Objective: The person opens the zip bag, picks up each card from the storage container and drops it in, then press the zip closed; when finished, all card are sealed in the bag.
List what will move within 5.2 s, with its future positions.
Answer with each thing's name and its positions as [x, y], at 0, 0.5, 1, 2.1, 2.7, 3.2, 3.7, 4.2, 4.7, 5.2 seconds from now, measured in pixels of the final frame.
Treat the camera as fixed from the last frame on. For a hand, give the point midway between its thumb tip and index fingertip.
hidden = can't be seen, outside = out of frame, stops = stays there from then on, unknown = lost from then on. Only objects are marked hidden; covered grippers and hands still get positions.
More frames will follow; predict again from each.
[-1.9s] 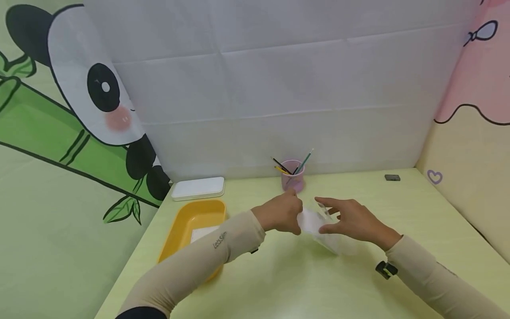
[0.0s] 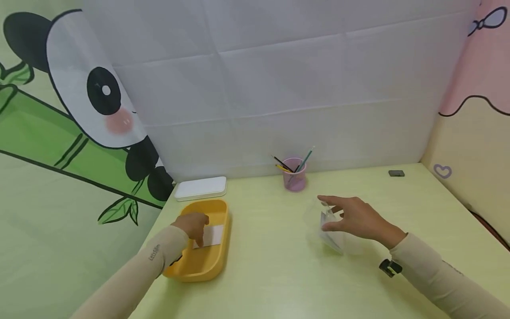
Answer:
white card: [208, 236] [209, 234] [209, 236] [208, 240] [209, 235] [210, 208] [252, 204] [289, 208] [301, 214] [313, 221]
left hand: [199, 233] [199, 238] [198, 237] [196, 244] [194, 238] [197, 215] [231, 208] [264, 210] [273, 217] [289, 221]

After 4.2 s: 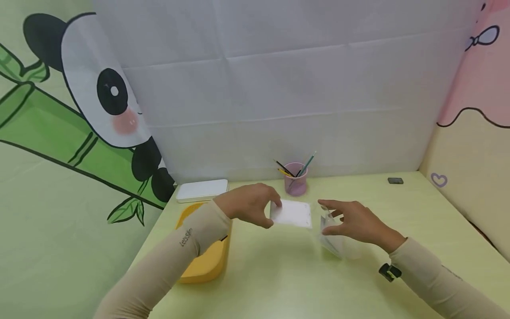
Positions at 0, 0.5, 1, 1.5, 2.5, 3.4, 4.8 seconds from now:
clear plastic zip bag: [334, 233] [332, 233] [330, 234] [331, 234] [324, 230] [313, 221] [317, 201]
white card: [291, 214] [302, 220] [314, 227] [327, 239] [327, 241] [315, 232] [321, 209]
left hand: [266, 214] [274, 222] [290, 227] [301, 234] [300, 213] [296, 201] [300, 186]
right hand: [313, 216] [310, 217] [307, 217] [310, 217] [313, 205] [308, 200] [309, 181]

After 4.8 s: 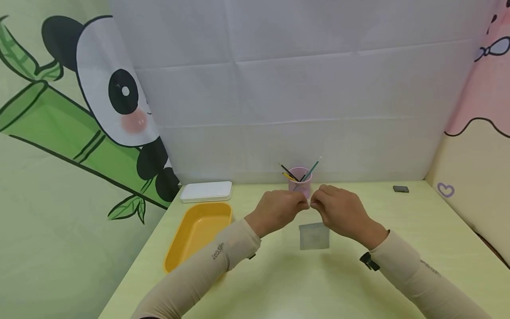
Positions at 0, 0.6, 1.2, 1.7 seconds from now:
clear plastic zip bag: [312, 228] [311, 223] [305, 228] [307, 255]
white card: [314, 237] [316, 231] [308, 237] [311, 272]
left hand: [295, 208] [285, 207] [282, 215] [282, 220]
right hand: [305, 205] [310, 205] [312, 213] [315, 221]

